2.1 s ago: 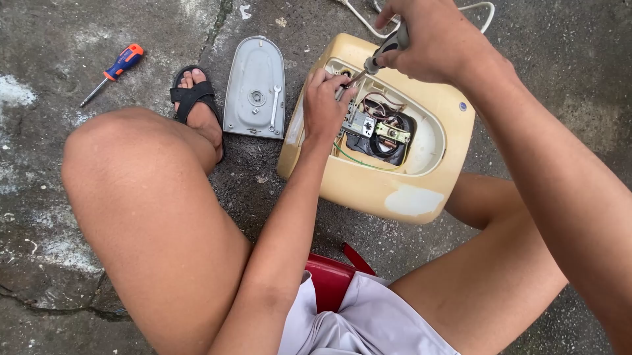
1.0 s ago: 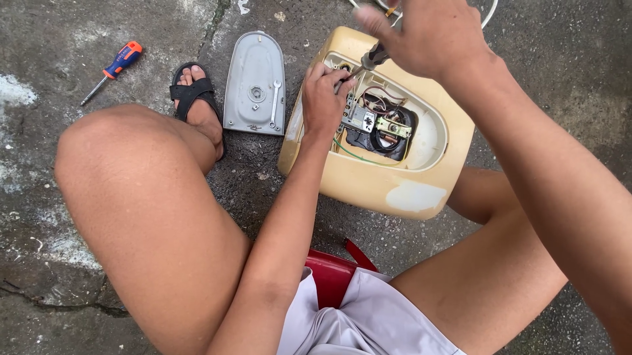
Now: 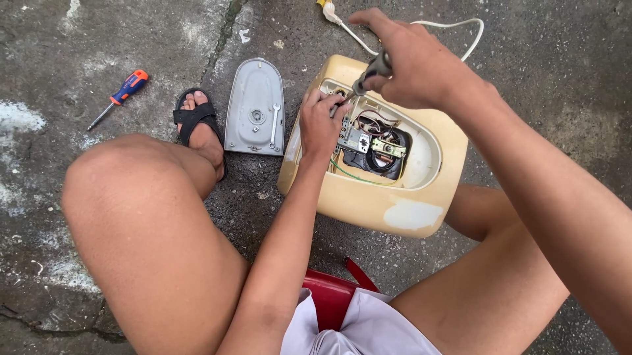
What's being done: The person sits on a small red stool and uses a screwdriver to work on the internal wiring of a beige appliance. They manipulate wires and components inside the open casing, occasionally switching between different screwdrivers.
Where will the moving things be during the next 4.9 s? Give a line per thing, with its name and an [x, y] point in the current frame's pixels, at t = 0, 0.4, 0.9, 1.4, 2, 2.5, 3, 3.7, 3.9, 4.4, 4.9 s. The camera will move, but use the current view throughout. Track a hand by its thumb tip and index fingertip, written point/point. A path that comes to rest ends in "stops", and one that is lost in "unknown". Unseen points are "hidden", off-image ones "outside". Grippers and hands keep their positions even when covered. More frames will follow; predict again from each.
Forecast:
gray and black screwdriver: [364, 81] [363, 86] [377, 79] [379, 74] [379, 80] [376, 77] [380, 78] [379, 63] [375, 60] [376, 62] [383, 71]
left hand: [351, 105]/[342, 95] [350, 107]/[341, 98] [349, 109]/[341, 98] [348, 109]/[334, 95] [348, 110]/[329, 98] [349, 110]/[330, 98] [343, 106]/[325, 99] [345, 105]/[339, 102] stops
right hand: [368, 87]/[350, 21] [352, 53]/[378, 36] [362, 64]/[395, 37] [398, 84]/[375, 28] [394, 77]/[383, 23] [373, 80]/[386, 39] [385, 47]/[391, 33] [361, 74]/[375, 36] [362, 78]/[371, 47] [365, 55]/[383, 50] [370, 54]/[386, 58]

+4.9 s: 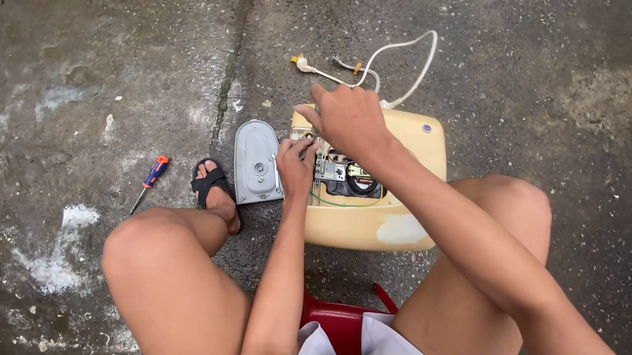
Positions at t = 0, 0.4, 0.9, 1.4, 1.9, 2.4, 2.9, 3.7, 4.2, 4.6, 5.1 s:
right hand: [302, 106]/[323, 103] [298, 128]/[311, 102] [317, 119]/[319, 95] [307, 99]/[318, 86] [305, 114]/[313, 99] [311, 126]/[311, 103] [312, 128]/[307, 95] [308, 118]/[311, 100] [309, 113]/[309, 97] [303, 109]/[307, 94] [307, 109]/[296, 87]

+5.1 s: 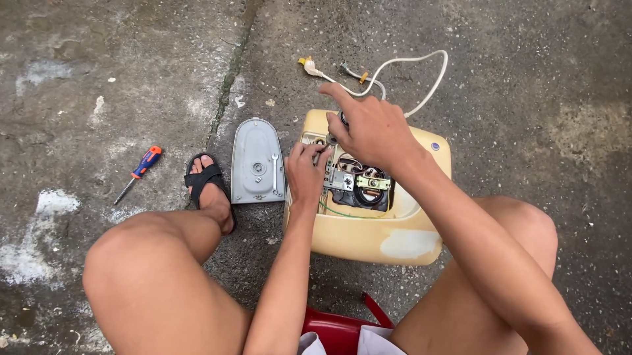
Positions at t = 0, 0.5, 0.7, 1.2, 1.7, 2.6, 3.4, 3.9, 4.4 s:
gray and black screwdriver: [339, 125] [345, 125] [349, 124] [351, 120] hidden hidden [360, 124] [360, 120] [354, 114]
left hand: [331, 151]/[323, 150] [331, 152]/[322, 150] [330, 151]/[322, 150] [329, 154]/[322, 148] [328, 192]/[333, 168] [343, 188]/[333, 173] [332, 193]/[335, 175] [321, 156]/[322, 136] [330, 154]/[326, 145]
right hand: [333, 117]/[323, 93] [340, 129]/[319, 88] [329, 131]/[323, 86] [331, 122]/[332, 98] [331, 118]/[328, 100] [329, 120]/[328, 102] [333, 118]/[335, 100] [330, 122]/[348, 120] [339, 116]/[354, 118]

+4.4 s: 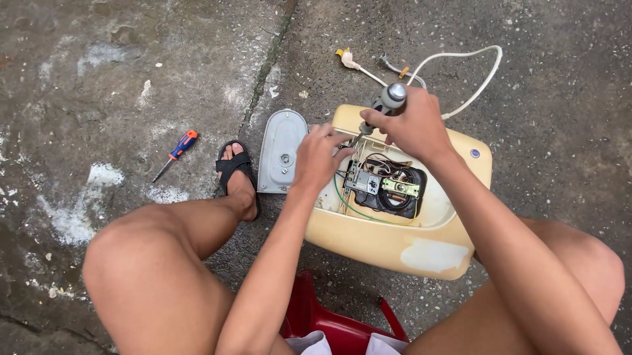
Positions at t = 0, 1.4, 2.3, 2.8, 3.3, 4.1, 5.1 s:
gray and black screwdriver: [377, 113] [268, 142] stops
orange and blue screwdriver: [175, 155] [175, 155] [282, 46] [423, 127] [378, 127] [364, 133] [357, 131]
left hand: [355, 152]/[352, 142] [259, 146]/[264, 153] [294, 63]/[291, 32] [360, 110]/[352, 84] [341, 156]/[333, 150] [346, 158]/[342, 154] [348, 155]/[346, 150]
right hand: [366, 114]/[382, 117] [283, 125]/[291, 120] [376, 82]/[381, 66] [451, 112]/[453, 118] [395, 118]/[400, 121] [375, 126]/[383, 123] [355, 115]/[394, 132]

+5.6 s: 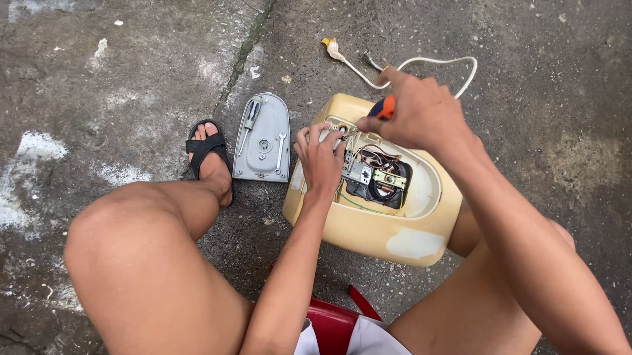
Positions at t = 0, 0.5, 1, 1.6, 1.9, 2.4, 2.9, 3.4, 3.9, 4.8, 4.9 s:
orange and blue screwdriver: [375, 112] [371, 115] [369, 119] [366, 120] [364, 124] [368, 121] [369, 125] [368, 124] stops
right hand: [354, 123]/[379, 86] [376, 112]/[383, 79] [372, 104]/[378, 72] [362, 120]/[371, 68] [343, 105]/[381, 94] [349, 95]/[386, 75] [363, 87]/[392, 85] [355, 84]/[384, 81] [359, 76]/[394, 68] [371, 129]/[367, 93] [346, 110]/[378, 77]

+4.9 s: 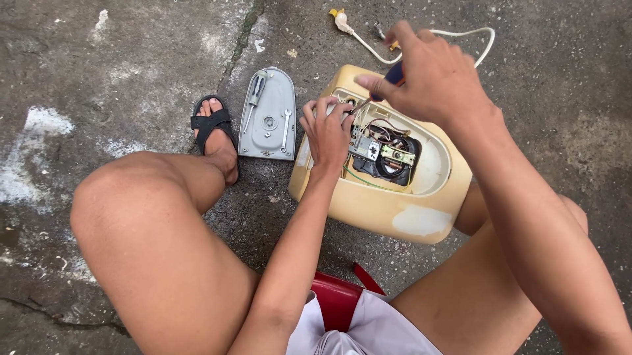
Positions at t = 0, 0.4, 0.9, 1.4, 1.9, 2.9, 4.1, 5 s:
orange and blue screwdriver: [381, 90] [387, 85] [397, 85] [377, 86] [398, 67] [391, 75] stops
left hand: [353, 119]/[350, 107] [352, 119]/[349, 108] [349, 120]/[347, 110] [357, 111]/[362, 105] [382, 94]/[387, 73] [383, 108]/[375, 85] [386, 107]/[380, 82] [382, 110]/[373, 85]
right hand: [355, 79]/[390, 43] [410, 93]/[388, 67] [401, 73]/[405, 41] [392, 50]/[410, 45] [397, 74]/[398, 15] [394, 66]/[413, 6] [398, 68]/[410, 22] [383, 81]/[402, 42]

